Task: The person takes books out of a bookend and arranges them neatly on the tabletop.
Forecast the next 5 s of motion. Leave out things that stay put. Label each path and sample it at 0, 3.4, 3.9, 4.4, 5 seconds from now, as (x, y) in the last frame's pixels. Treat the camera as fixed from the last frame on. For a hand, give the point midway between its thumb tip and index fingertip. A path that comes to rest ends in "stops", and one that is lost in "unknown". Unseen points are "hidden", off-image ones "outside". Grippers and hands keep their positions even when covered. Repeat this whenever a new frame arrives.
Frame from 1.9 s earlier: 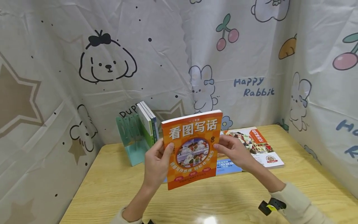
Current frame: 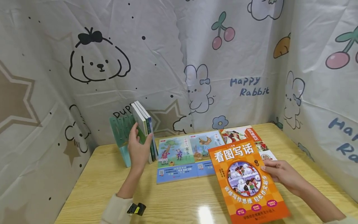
orange picture-writing workbook: (245, 180) hidden (277, 198) stops
green and white JINGDIAN book: (143, 131) (135, 135) (133, 138) (132, 140) (141, 142)
left hand: (143, 127) (132, 132) (127, 133) (121, 132) (122, 133)

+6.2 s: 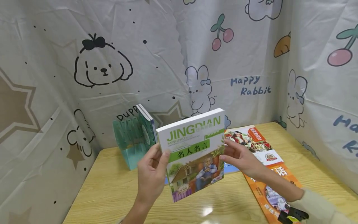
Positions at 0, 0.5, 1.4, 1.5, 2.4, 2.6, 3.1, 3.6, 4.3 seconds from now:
green and white JINGDIAN book: (194, 156) (203, 161) (227, 184) (230, 187) (234, 198) (233, 199) stops
left hand: (166, 144) (174, 144) (163, 144) (162, 144) (159, 142) (160, 142) (158, 143) (157, 142) (151, 138)
right hand: (216, 146) (229, 159) (241, 177) (242, 177) (250, 192) (245, 193) (250, 192) (250, 195) (250, 198)

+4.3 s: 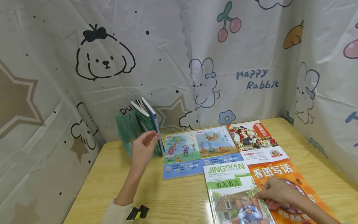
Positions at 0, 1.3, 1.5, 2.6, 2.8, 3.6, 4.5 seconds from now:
teal picture-writing workbook: (145, 126) (144, 129) (140, 130) (138, 133) (146, 135) (185, 148) (187, 165)
left hand: (154, 133) (143, 131) (138, 132) (124, 130) (128, 133) (161, 141) (160, 142)
right hand: (253, 195) (240, 167) (238, 164) (220, 149) (216, 147) (204, 137) (211, 158)

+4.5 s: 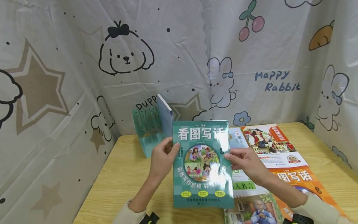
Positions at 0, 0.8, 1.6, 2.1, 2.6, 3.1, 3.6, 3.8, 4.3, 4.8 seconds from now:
teal picture-writing workbook: (202, 164) (199, 189) (198, 198) stops
light blue storybook: (166, 119) (166, 119) (166, 119) (166, 119) (169, 119) (170, 119) (165, 125) (164, 127) (161, 129) (167, 131)
left hand: (176, 139) (164, 134) (165, 134) (167, 129) (166, 121) (166, 120) (160, 126) (157, 128) (152, 130) (152, 133)
right hand: (226, 158) (221, 178) (216, 186) (212, 191) (215, 192) (214, 192) (214, 171) (213, 160) (208, 143) (201, 133)

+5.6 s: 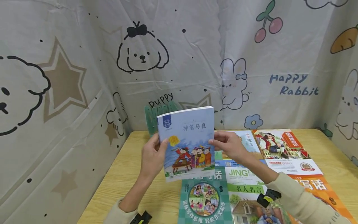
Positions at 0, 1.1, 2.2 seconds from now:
light blue storybook: (188, 145) (170, 176) hidden
left hand: (165, 135) (148, 146) unknown
right hand: (204, 140) (189, 171) unknown

